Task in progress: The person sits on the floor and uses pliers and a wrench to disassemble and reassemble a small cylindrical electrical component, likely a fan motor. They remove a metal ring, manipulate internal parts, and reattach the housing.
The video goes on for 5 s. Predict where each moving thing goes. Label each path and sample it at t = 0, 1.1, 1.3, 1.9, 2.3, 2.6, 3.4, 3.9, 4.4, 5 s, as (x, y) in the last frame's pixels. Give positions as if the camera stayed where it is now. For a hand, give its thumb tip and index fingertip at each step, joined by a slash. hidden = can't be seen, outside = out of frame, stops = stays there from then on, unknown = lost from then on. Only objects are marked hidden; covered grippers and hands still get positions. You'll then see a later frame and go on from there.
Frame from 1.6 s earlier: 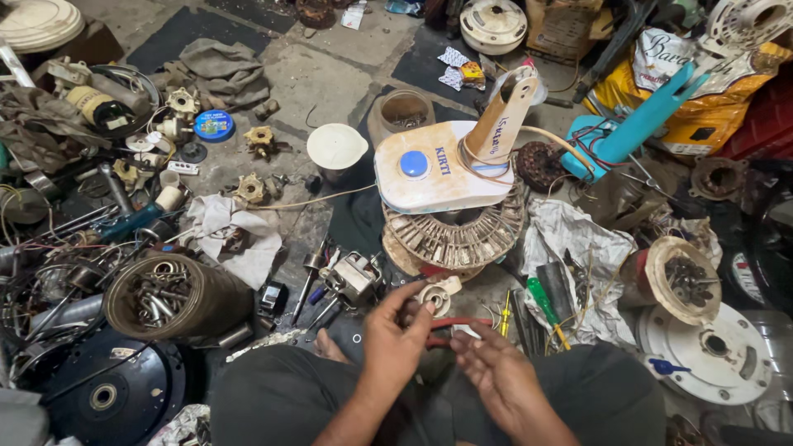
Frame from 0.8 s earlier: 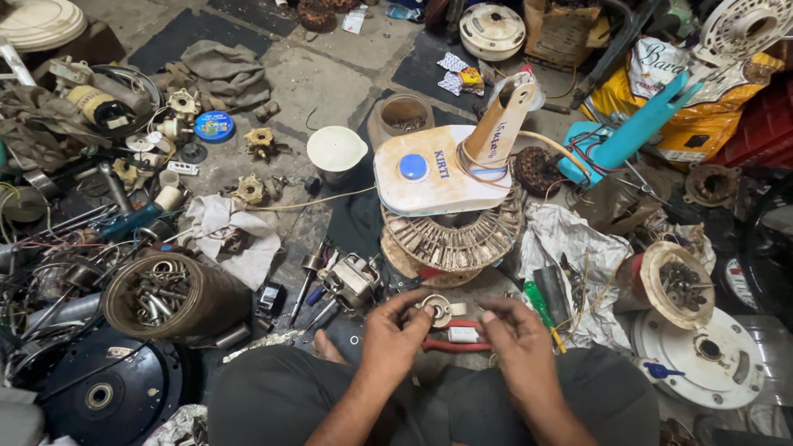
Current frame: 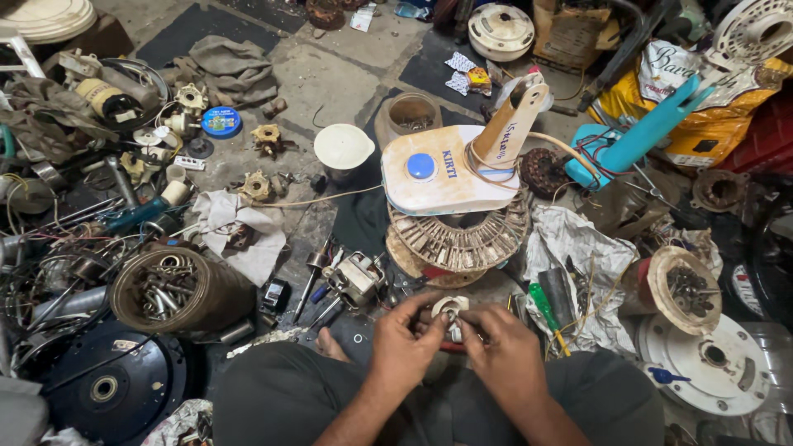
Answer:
cream round plastic housing with side tab: (447, 310) (449, 310) (448, 309) (451, 309) (444, 313) (437, 307) (446, 311) (450, 311) (448, 309) (426, 292)
left hand: (445, 318)/(444, 297) (449, 320)/(443, 297) (450, 319)/(445, 295) (452, 323)/(449, 301) (444, 317)/(440, 300) (435, 311)/(433, 294) (442, 315)/(442, 296) (445, 318)/(445, 300) (441, 312)/(442, 295) (418, 297)/(419, 277)
right hand: (463, 326)/(467, 315) (484, 317)/(476, 311) (482, 317)/(478, 303) (468, 326)/(471, 312) (459, 337)/(459, 317) (518, 326)/(509, 322) (468, 323)/(466, 308) (467, 325)/(461, 307) (499, 319)/(494, 297) (404, 371)/(411, 345)

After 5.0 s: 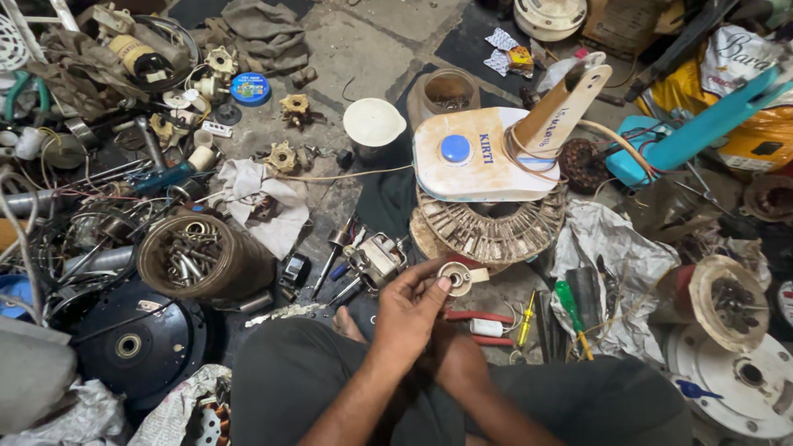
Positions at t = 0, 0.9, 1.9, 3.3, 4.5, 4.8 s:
cream round plastic housing with side tab: (455, 279) (462, 286) (465, 294) (469, 325) (477, 340) (475, 342)
white round cap with link arm: hidden hidden (553, 306) (625, 406) (488, 333) (484, 334)
left hand: (446, 283)/(447, 263) (454, 288)/(459, 274) (456, 291)/(463, 277) (463, 317)/(476, 311) (472, 323)/(483, 314) (473, 326)/(485, 312)
right hand: (421, 354)/(429, 329) (504, 318)/(509, 257) (557, 330)/(563, 289) (675, 443)/(665, 396) (490, 360)/(503, 315) (488, 363)/(496, 317)

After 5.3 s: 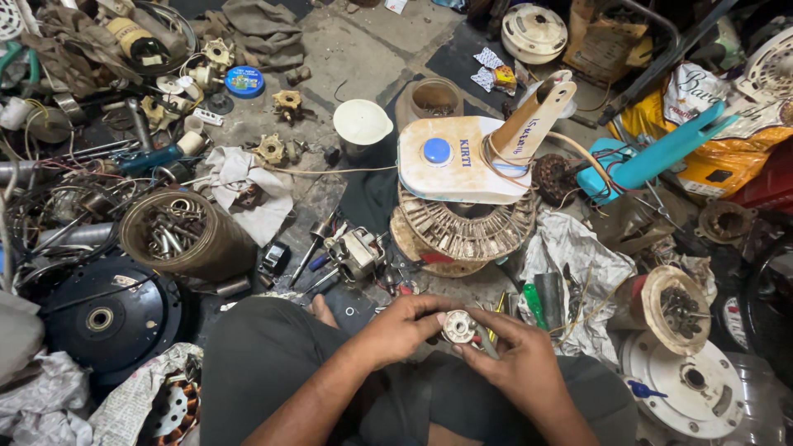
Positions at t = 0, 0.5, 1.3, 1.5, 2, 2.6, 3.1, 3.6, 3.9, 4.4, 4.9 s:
white round cap with link arm: (458, 326) (460, 325) (453, 322) (451, 321) (446, 317) (442, 314) (446, 312) (445, 313) (445, 313) (451, 313) (453, 307)
left hand: (448, 319)/(461, 307) (446, 320)/(463, 309) (446, 318)/(459, 308) (445, 317)/(457, 310) (442, 313)/(452, 305) (439, 311)/(449, 302) (439, 310)/(449, 304) (438, 308)/(446, 302) (441, 309)/(448, 306) (450, 316)/(456, 294) (454, 324)/(452, 289)
right hand: (462, 351)/(468, 311) (465, 351)/(471, 310) (484, 319)/(470, 301) (476, 331)/(467, 304) (449, 342)/(454, 301) (440, 354)/(457, 301) (449, 350)/(456, 318) (463, 347)/(476, 315) (467, 326)/(462, 306) (466, 319)/(459, 306) (462, 329)/(462, 301)

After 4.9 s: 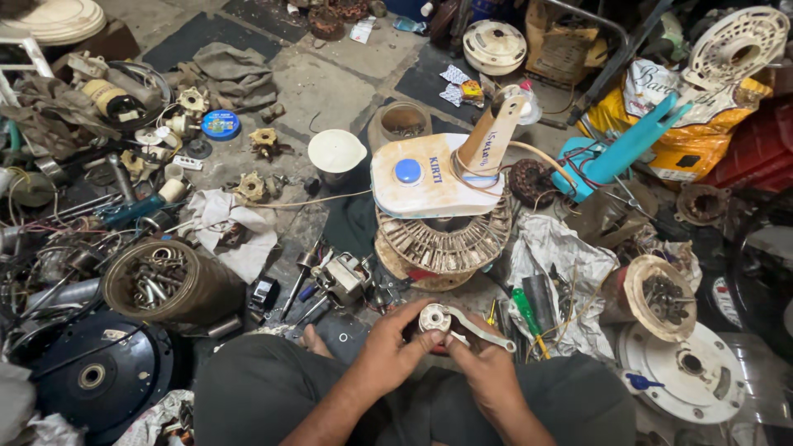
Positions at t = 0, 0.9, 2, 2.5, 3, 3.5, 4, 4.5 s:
cream round plastic housing with side tab: (439, 330) (431, 325) (431, 327) (463, 322) (460, 325) (457, 328) (454, 331) (447, 327)
white round cap with link arm: (435, 318) (443, 311) (435, 306) (415, 300) (411, 308) (407, 316) (402, 325) (402, 325)
left hand: (437, 335)/(432, 301) (433, 326)/(427, 298) (419, 315)/(427, 301) (399, 301)/(407, 298) (554, 319)/(552, 315) (520, 305)/(517, 305) (430, 330)/(445, 327) (414, 328)/(432, 324)
right hand: (448, 339)/(446, 312) (441, 336)/(438, 309) (443, 337)/(436, 311) (480, 335)/(473, 309) (601, 357)/(597, 323) (560, 333)/(558, 302) (468, 336)/(459, 322) (433, 359)/(437, 338)

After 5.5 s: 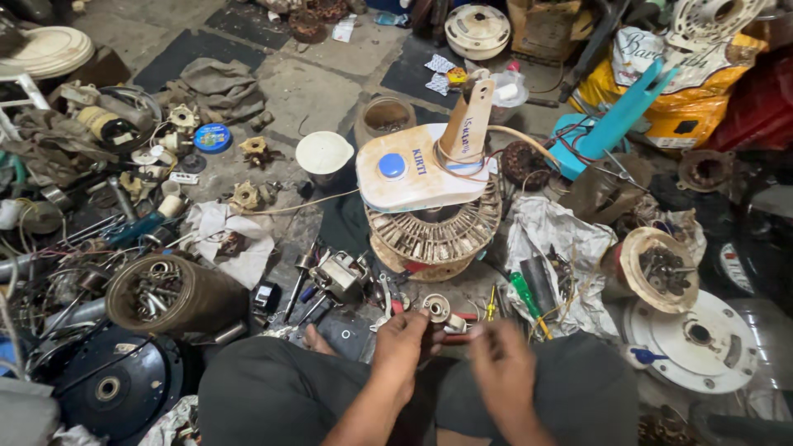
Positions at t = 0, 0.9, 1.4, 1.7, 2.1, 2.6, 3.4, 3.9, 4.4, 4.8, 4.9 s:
cream round plastic housing with side tab: (435, 307) (420, 310) (422, 309) (420, 311) (414, 300) (375, 277) (309, 255) (313, 250) (319, 247) (331, 257) (329, 258)
left hand: (425, 313)/(432, 319) (410, 316)/(419, 323) (410, 313)/(416, 319) (410, 311)/(414, 320) (400, 300)/(407, 304) (358, 279)/(366, 284) (292, 259)/(303, 262) (295, 253)/(305, 256) (303, 249)/(312, 254) (315, 260)/(323, 263) (314, 260)/(322, 264)
right hand: (470, 330)/(467, 322) (414, 352)/(417, 344) (433, 322)/(434, 313) (433, 324)/(435, 315) (438, 326)/(434, 298) (496, 300)/(489, 294) (375, 368)/(368, 353) (350, 366)/(338, 363) (351, 358)/(340, 354) (356, 357)/(350, 352) (369, 353)/(363, 348)

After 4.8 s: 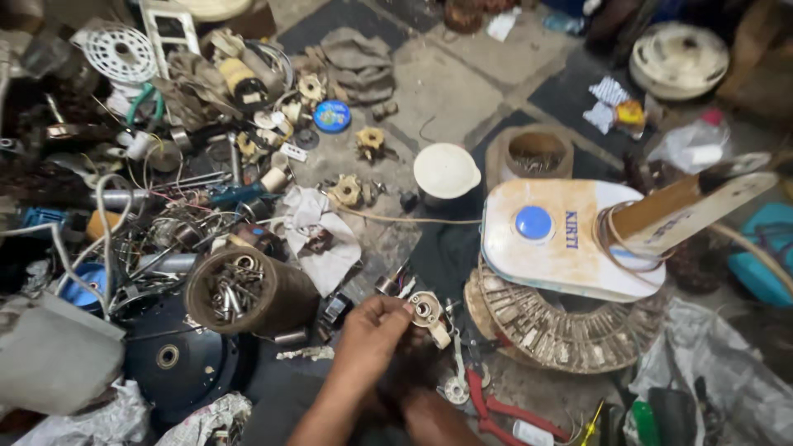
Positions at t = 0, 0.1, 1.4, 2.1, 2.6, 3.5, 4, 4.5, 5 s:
cream round plastic housing with side tab: (424, 308) (422, 310) (446, 359) (484, 352) (482, 343) (288, 269) (266, 276) (271, 275) (284, 269)
left hand: (407, 307)/(412, 311) (406, 308)/(411, 312) (435, 359)/(430, 340) (471, 356)/(479, 327) (482, 370)/(472, 319) (308, 283)/(268, 255) (289, 288)/(249, 262) (292, 288)/(250, 263) (303, 282)/(266, 254)

